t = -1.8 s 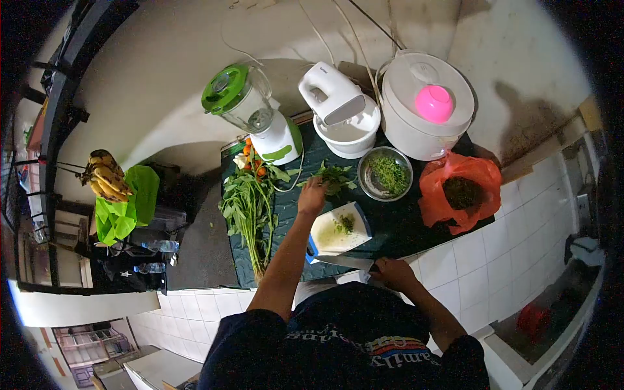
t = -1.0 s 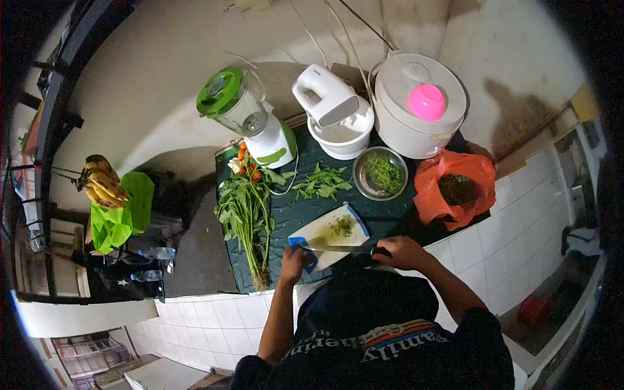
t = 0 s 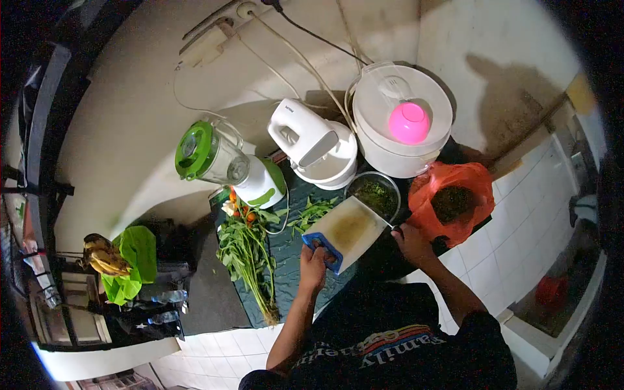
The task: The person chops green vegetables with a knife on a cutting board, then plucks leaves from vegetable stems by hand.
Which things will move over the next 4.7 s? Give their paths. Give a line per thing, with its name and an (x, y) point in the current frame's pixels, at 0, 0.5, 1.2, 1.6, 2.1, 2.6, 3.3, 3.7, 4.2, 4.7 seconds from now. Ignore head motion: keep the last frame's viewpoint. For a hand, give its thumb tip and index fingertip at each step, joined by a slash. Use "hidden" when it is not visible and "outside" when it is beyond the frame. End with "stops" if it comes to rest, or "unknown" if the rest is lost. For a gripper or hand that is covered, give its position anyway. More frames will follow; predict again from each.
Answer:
white cutting board with blue handle: (344, 233) (341, 230) (320, 269) (329, 262) stops
kitchen knife with black handle: (378, 217) (378, 225) (368, 241) (352, 261) (342, 260) stops
left hand: (323, 248)/(321, 241) (321, 248)/(319, 237) (288, 281)/(291, 279) (300, 275)/(298, 277) (313, 234)/(313, 224) (302, 240)/(298, 230) (302, 233)/(297, 232) (299, 229)/(301, 227) (302, 229)/(306, 223) (302, 231)/(299, 222)
right hand: (394, 232)/(401, 232) (395, 241)/(402, 241) (391, 254)/(399, 247) (375, 267)/(377, 255) (361, 261)/(364, 256) (312, 223)/(315, 219) (318, 234)/(320, 230) (322, 235)/(323, 231) (320, 236)/(321, 231) (308, 234)/(305, 224)

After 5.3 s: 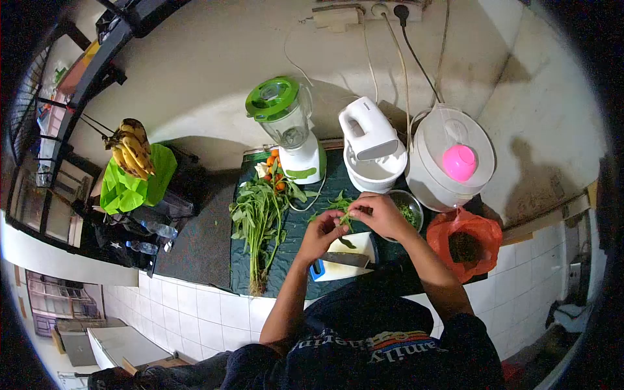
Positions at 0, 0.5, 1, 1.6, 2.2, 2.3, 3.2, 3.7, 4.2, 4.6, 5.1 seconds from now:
leafy green sprig: (345, 218) (347, 213) (348, 215) (351, 215) (339, 209) (336, 209) (339, 210) (343, 208) (354, 218) stops
left hand: (346, 226)/(344, 215) (333, 219)/(337, 212) (335, 225)/(334, 218) (337, 228)/(338, 221) (321, 208)/(332, 212) (316, 204)/(329, 206) (313, 211)/(318, 215) (313, 212)/(314, 215) (357, 216)/(345, 189) (351, 222)/(356, 229) (344, 226)/(350, 229)
right hand: (353, 214)/(353, 210) (364, 207)/(364, 203) (368, 209)/(369, 206) (372, 206)/(373, 204) (362, 212)/(363, 209) (356, 216)/(357, 213) (363, 206)/(365, 204) (368, 197)/(367, 197) (371, 208)/(369, 208) (374, 208)/(373, 208) (369, 212)/(369, 212)

